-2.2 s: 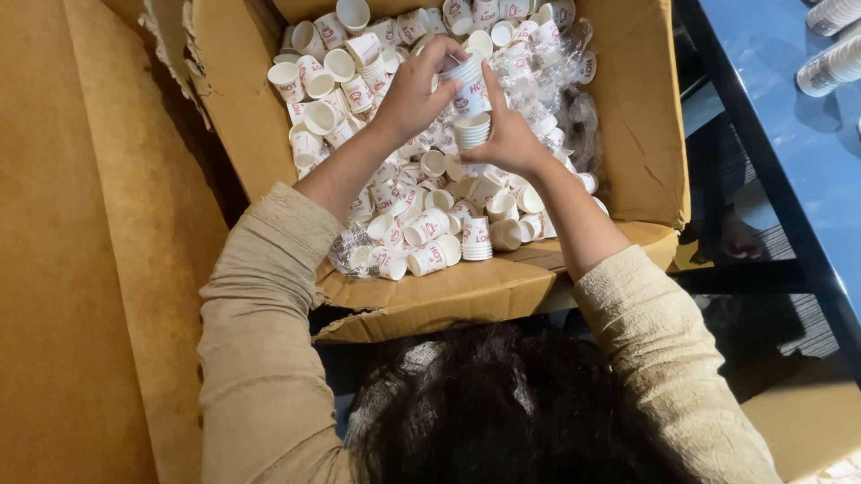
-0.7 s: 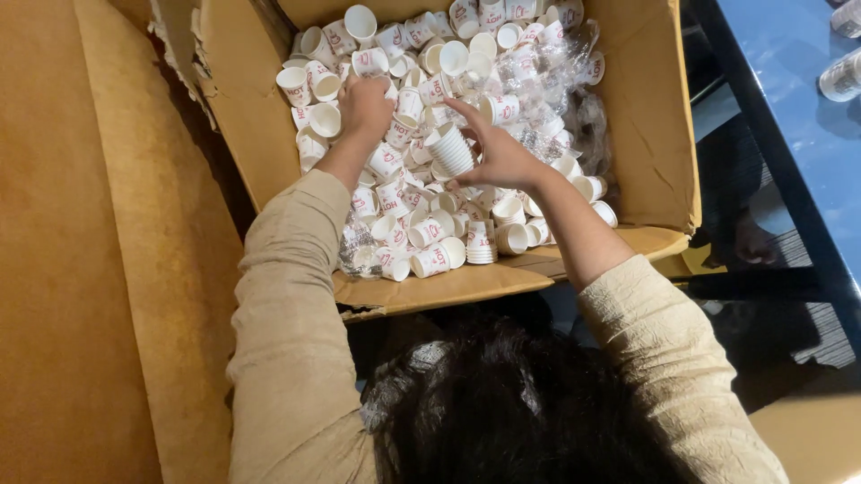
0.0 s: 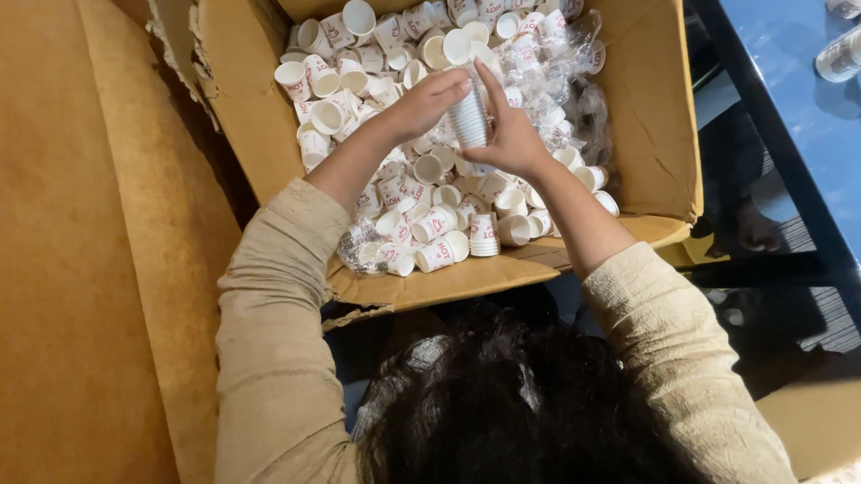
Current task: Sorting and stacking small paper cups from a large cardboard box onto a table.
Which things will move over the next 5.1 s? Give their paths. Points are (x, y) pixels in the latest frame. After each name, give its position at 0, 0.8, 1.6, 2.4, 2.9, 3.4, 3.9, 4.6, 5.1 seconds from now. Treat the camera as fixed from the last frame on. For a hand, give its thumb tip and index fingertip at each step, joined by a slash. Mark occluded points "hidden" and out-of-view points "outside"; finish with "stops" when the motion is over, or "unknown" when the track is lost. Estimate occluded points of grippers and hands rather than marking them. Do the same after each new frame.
stack of white paper cups: (468, 116) (479, 108) (474, 108) (486, 100) (602, 38) (622, 42) (618, 38) (557, 52) (558, 46)
clear printed plastic sleeve: hidden hidden hidden (564, 119) (503, 118) (511, 117) (521, 110) (510, 121) (498, 127)
left hand: (467, 84)/(468, 89) (410, 67)/(401, 47) (463, 57)/(470, 54) (474, 93)/(475, 66) (516, 201)/(515, 198) (462, 83)/(458, 82) (488, 110)/(488, 95) (494, 111)/(491, 76) (480, 129)/(484, 12)
right hand: (465, 150)/(485, 55) (476, 147)/(485, 61) (469, 159)/(488, 49) (461, 142)/(522, 29) (548, 56)/(669, 19) (559, 52)/(703, 27) (558, 42)/(704, 39) (513, 75)/(628, 18) (513, 77)/(633, 12)

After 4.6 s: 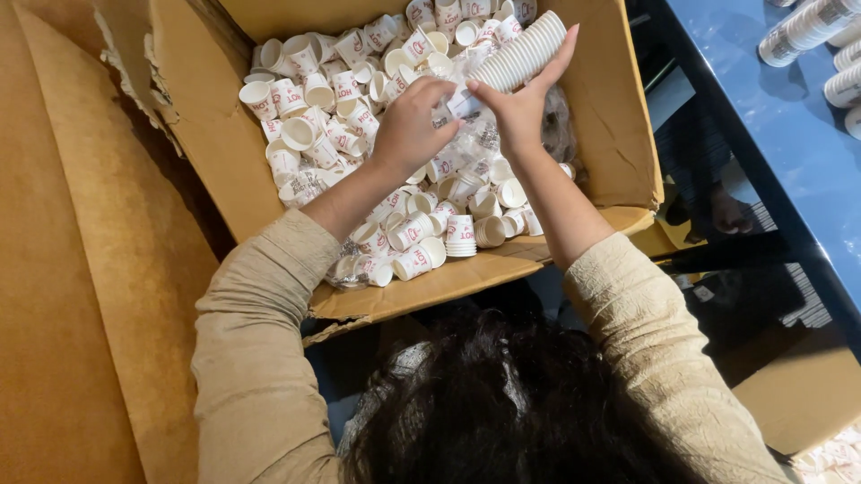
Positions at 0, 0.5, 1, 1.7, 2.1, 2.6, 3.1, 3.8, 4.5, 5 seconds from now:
stack of white paper cups: (511, 63) (511, 58) (490, 61) (441, 91) (439, 107) (446, 140) (446, 164) (441, 151) (457, 91) (789, 24)
clear printed plastic sleeve: (471, 132) (459, 138) (456, 144) (440, 114) (441, 114) (446, 124) (449, 153) (441, 151) (454, 90) (785, 24)
left hand: (457, 123)/(451, 89) (445, 142)/(437, 30) (459, 136)/(447, 89) (444, 119)/(433, 68) (447, 124)/(446, 70) (426, 73)/(416, 47) (466, 130)/(450, 91) (452, 141)/(445, 127) (403, 58)/(398, 54) (675, 46)/(684, 42)
right hand: (471, 87)/(575, 26) (472, 89)/(578, 20) (452, 99)/(555, 22) (445, 108)/(440, 100) (428, 156)/(425, 101) (459, 90)/(467, 89) (475, 80)/(475, 86) (461, 139)/(454, 107) (478, 114)/(493, 60) (691, 61)/(751, 21)

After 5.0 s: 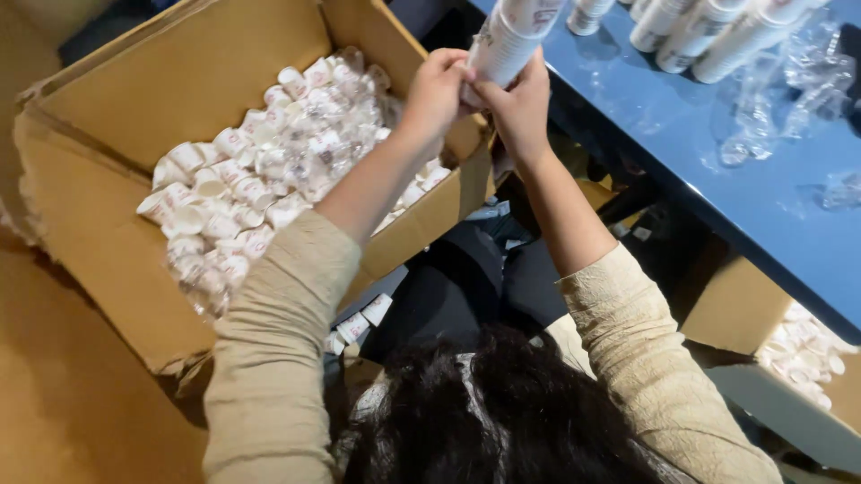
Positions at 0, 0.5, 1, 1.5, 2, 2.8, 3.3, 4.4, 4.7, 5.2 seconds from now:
stack of white paper cups: (511, 36) (650, 1) outside outside hidden hidden hidden hidden hidden hidden
clear printed plastic sleeve: (511, 36) (650, 1) outside outside hidden hidden hidden hidden hidden hidden
stack of white paper cups: hidden hidden hidden hidden hidden (315, 208) (307, 211) (322, 212) (333, 205) (313, 200)
left hand: (468, 67)/(476, 61) (613, 61)/(607, 18) (593, 37)/outside (413, 58)/(422, 33) (269, 226)/(272, 220) (307, 214)/(305, 206) (287, 184)/(313, 180) (333, 228)/(322, 199) (326, 225)/(323, 167) (316, 213)/(308, 186)
right hand: (473, 78)/(501, 36) (608, 49)/(655, 17) (606, 22)/(628, 23) (421, 53)/(426, 41) (313, 190)/(302, 185) (327, 183)/(327, 176) (289, 179)/(270, 174) (373, 194)/(362, 188) (344, 195)/(333, 180) (381, 245)/(382, 243)

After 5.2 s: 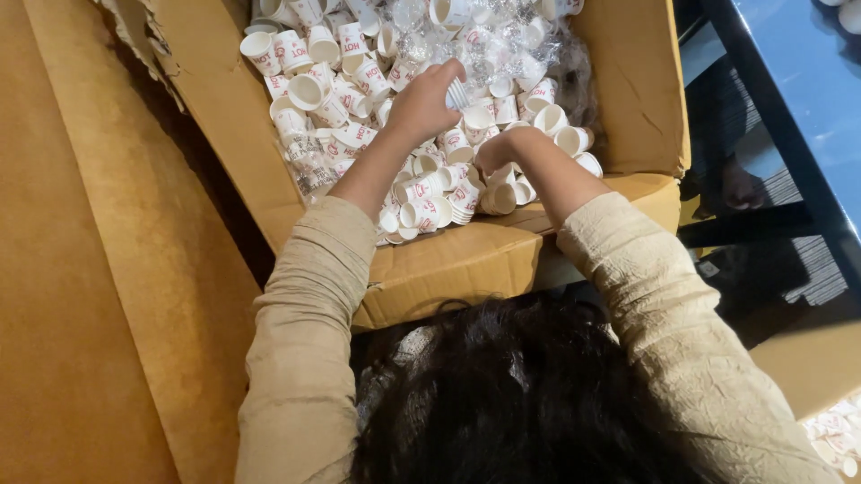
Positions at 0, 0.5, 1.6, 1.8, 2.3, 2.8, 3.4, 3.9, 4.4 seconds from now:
stack of white paper cups: (455, 95) (458, 88) (448, 80) (447, 81) (457, 90) (450, 74) (468, 73) (470, 75) (476, 79)
left hand: (451, 112)/(457, 78) (451, 123)/(460, 35) (446, 101)/(451, 53) (446, 106)/(448, 57) (448, 119)/(474, 43) (454, 103)/(460, 40) (473, 108)/(480, 16) (458, 108)/(474, 31) (469, 117)/(488, 41)
right hand: (485, 174)/(485, 172) (480, 84)/(474, 92) (480, 217)/(451, 205) (464, 143)/(473, 121) (474, 67)/(463, 66) (511, 132)/(503, 130) (499, 66)/(495, 67) (509, 29)/(503, 10) (559, 3)/outside

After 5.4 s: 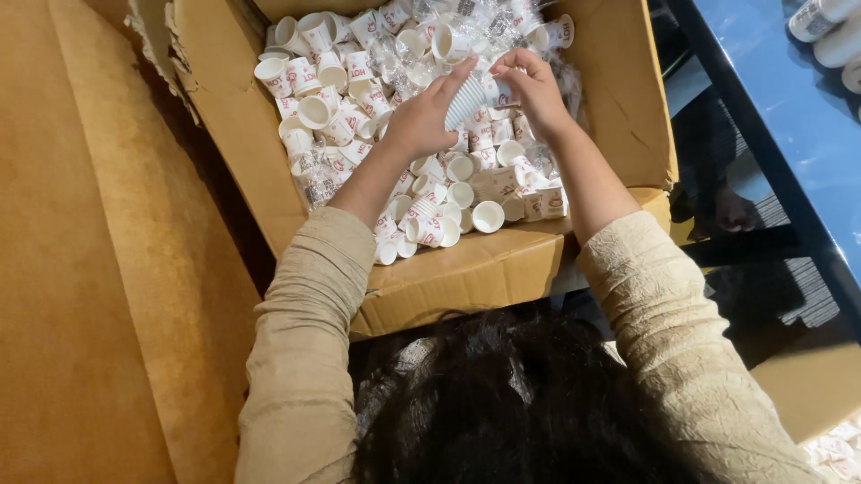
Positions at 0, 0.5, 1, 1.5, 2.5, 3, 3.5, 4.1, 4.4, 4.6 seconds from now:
stack of white paper cups: (465, 101) (480, 112) (444, 80) (444, 81) (471, 94) (466, 83) (442, 79) (478, 74) (588, 14) (576, 20)
left hand: (451, 137)/(472, 58) (455, 145)/(498, 76) (440, 74)/(439, 27) (432, 61)/(440, 26) (471, 133)/(482, 51) (458, 119)/(472, 44) (448, 66)/(449, 14) (450, 46)/(467, 28) (399, 105)/(402, 81) (438, 113)/(445, 113)
right hand: (500, 73)/(497, 72) (520, 46)/(478, 54) (490, 188)/(489, 180) (515, 42)/(522, 59) (494, 68)/(484, 79) (511, 69)/(528, 76) (504, 51)/(539, 11) (464, 118)/(521, 2) (534, 38)/outside (525, 48)/outside

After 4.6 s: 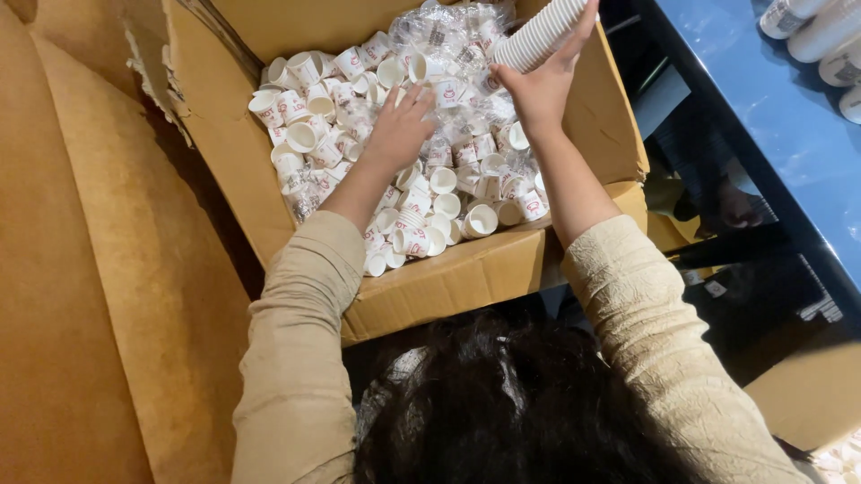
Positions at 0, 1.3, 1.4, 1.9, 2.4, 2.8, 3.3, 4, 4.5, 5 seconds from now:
stack of white paper cups: (538, 36) (511, 41) (512, 43) (496, 41) (487, 34) (488, 39) (484, 46) (444, 68) (434, 71) (440, 77)
clear printed plastic sleeve: (451, 121) (444, 116) (444, 116) (446, 123) (428, 139) (430, 143) (437, 136) (420, 121) (377, 88) (434, 84)
left hand: (420, 133)/(427, 132) (432, 93)/(447, 68) (432, 91)/(446, 66) (452, 104)/(468, 76) (445, 141)/(431, 74) (457, 125)/(451, 86) (457, 93)/(453, 70) (454, 110)/(430, 46) (440, 86)/(445, 35) (429, 135)/(422, 81)
right hand: (494, 66)/(599, 4) (482, 64)/(575, 12) (483, 57)/(581, 4) (458, 82)/(544, 7) (456, 77)/outside (452, 83)/outside (457, 86)/outside (458, 74)/(470, 51) (444, 95)/(456, 103) (460, 67)/(454, 68)

